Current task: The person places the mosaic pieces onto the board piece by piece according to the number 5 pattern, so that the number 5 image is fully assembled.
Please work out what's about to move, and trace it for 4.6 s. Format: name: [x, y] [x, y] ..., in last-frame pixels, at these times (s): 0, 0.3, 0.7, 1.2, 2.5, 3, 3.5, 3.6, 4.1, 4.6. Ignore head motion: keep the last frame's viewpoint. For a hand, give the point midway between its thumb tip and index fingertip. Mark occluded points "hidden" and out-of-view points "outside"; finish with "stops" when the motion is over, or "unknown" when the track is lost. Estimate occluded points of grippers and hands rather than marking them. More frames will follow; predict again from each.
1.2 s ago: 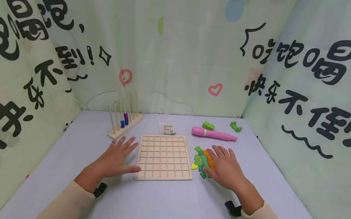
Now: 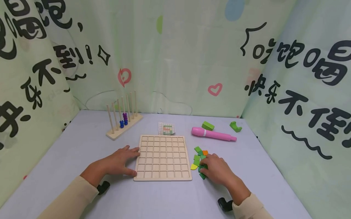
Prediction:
dark green quarter-circle tile: [200, 168] [201, 169] [201, 169] [196, 164] [158, 144] stops
right hand: [204, 167] [205, 168] [206, 169] [201, 164] [164, 140] [162, 141] [161, 141] [161, 142] [166, 143] [189, 146]

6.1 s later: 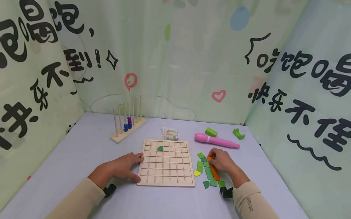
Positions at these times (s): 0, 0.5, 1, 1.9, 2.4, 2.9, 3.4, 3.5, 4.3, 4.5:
orange square tile: [209, 159] [208, 158] [195, 155] [163, 152] [159, 153] stops
right hand: [212, 157] [212, 156] [199, 153] [168, 151] [164, 151] [164, 151] [166, 151] [168, 150] [199, 156] [207, 159]

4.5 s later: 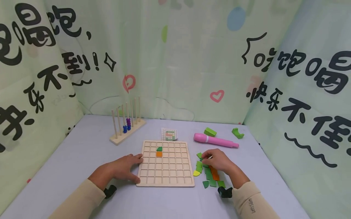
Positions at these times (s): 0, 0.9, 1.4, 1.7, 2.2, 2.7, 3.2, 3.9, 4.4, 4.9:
orange square tile: hidden [212, 166] [213, 166] [211, 162] [197, 160] [177, 160] [161, 159] stops
right hand: [206, 158] [215, 164] [216, 164] [214, 161] [201, 158] [183, 157] [167, 157] stops

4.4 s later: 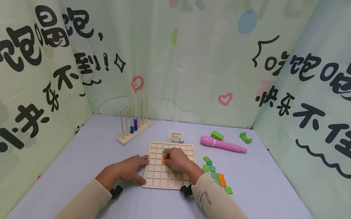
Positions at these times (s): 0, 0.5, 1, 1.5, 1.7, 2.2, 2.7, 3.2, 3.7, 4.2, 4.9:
orange square tile: [221, 176] [221, 176] [221, 176] [221, 176] [221, 176] [221, 176] [222, 176] [217, 171] [196, 164] [180, 162] [172, 161]
right hand: [170, 160] [173, 160] [194, 164] [216, 169] [220, 171] [223, 174] [224, 175] [219, 169] [201, 162] [185, 159] [177, 159]

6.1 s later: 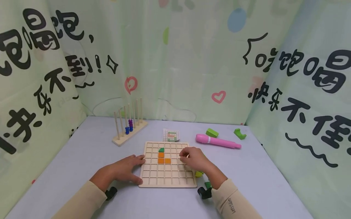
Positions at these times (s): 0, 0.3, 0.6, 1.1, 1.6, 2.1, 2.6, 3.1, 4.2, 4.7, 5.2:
orange square tile: [218, 179] [218, 179] [218, 179] [218, 179] [219, 178] [216, 175] [198, 169] [180, 162] [174, 161] stops
right hand: [185, 157] [203, 162] [214, 170] [220, 176] [221, 177] [219, 173] [203, 166] [185, 160] [178, 159] [181, 159] [200, 153]

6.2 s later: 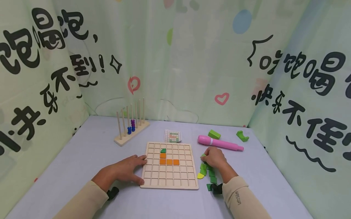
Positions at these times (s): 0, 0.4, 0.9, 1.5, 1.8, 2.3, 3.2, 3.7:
light green square tile: [203, 156] [202, 155] [187, 152] [169, 151] stops
right hand: [208, 156] [206, 153] [193, 149] [174, 148] [174, 148] [175, 147] [201, 160] [206, 165]

